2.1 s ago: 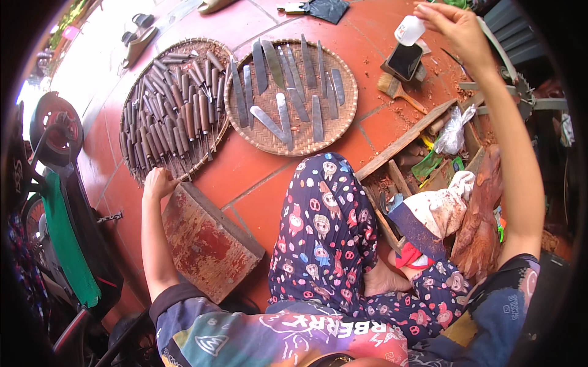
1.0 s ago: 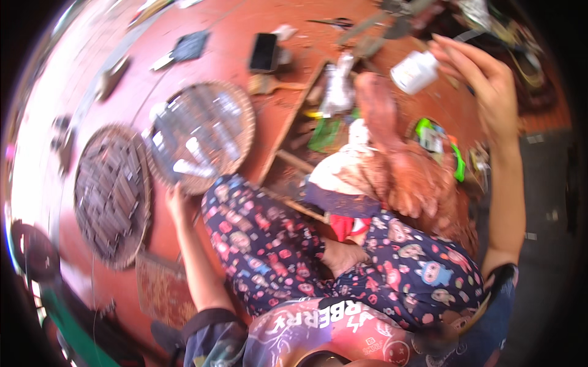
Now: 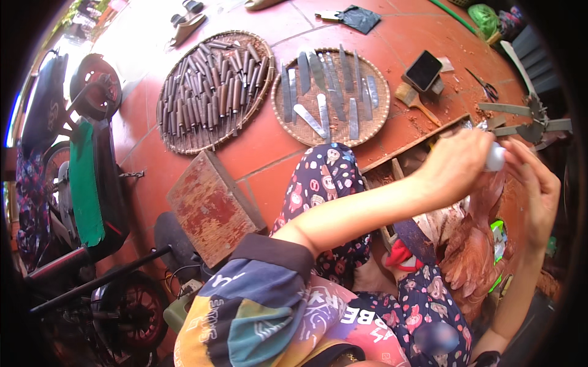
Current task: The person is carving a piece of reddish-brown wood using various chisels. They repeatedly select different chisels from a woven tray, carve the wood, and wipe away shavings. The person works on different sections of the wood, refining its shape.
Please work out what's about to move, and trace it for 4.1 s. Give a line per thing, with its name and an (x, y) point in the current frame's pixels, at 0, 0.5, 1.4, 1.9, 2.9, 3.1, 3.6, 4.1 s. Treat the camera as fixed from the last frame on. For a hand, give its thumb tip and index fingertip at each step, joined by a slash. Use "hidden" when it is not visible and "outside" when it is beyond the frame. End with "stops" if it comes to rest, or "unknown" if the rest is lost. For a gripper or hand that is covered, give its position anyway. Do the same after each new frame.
small white glue bottle: (494, 157) (191, 161) (185, 179) stops
long gray scraper blade: (286, 95) (286, 95) (286, 95) (286, 95) (286, 95) (286, 95) (283, 86) (347, 58)
left hand: (480, 170)/(483, 132) (209, 155)/(197, 156) (283, 137)/(271, 138) (306, 117)/(288, 113) (283, 124)/(265, 111) (279, 121)/(259, 107) (286, 103)/(271, 97) (352, 56)/(335, 55)
right hand: (527, 164)/(517, 137) (485, 219)/(480, 197) (484, 220)/(480, 206) (484, 221)/(480, 208) (509, 222)/(513, 207) (504, 222)/(509, 208) (495, 226)/(499, 218) (491, 228)/(495, 221)

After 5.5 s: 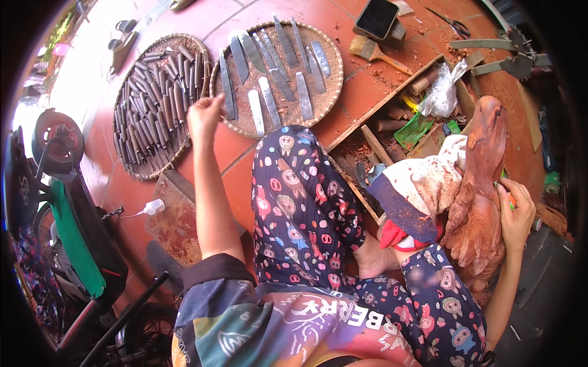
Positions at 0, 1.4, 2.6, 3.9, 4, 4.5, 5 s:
dark pointed scraper blade: (286, 42) (273, 42) (471, 161) (489, 138) (482, 148) (483, 145) (484, 141)
reddish-brown wood carving: (478, 197) (477, 196) (475, 220) (480, 212) (478, 211) (483, 205) (481, 213)
left hand: (225, 92)/(224, 100) (285, 55)/(265, 54) (468, 171)/(469, 141) (486, 142)/(491, 110) (479, 160)/(486, 117) (484, 129)/(485, 97) (485, 133)/(490, 99)
right hand: (503, 188)/(504, 181) (497, 187)/(500, 180) (452, 79)/(446, 118) unknown

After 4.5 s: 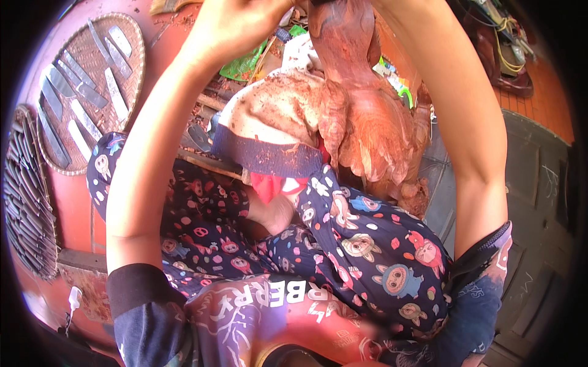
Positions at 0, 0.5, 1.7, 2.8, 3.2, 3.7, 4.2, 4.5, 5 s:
dark pointed scraper blade: (329, 33) (330, 28) (320, 30) outside outside outside outside outside outside
reddish-brown wood carving: (363, 106) (365, 116) (363, 117) (355, 102) (358, 112) (358, 117) (354, 109) (356, 105) (366, 108)
left hand: (325, 13)/outside (331, 19)/outside (328, 41)/(324, 12) outside (345, 11)/outside (347, 41)/(321, 22) outside (327, 3)/outside (332, 10)/outside

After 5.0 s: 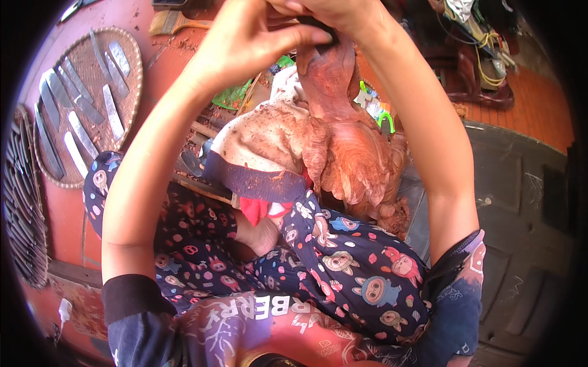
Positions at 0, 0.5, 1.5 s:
dark pointed scraper blade: (314, 25) (306, 17) (307, 48)
reddish-brown wood carving: (347, 138) (359, 139) (349, 144)
left hand: (322, 43)/(316, 21) (324, 40)/(306, 17) (312, 64)/(308, 29)

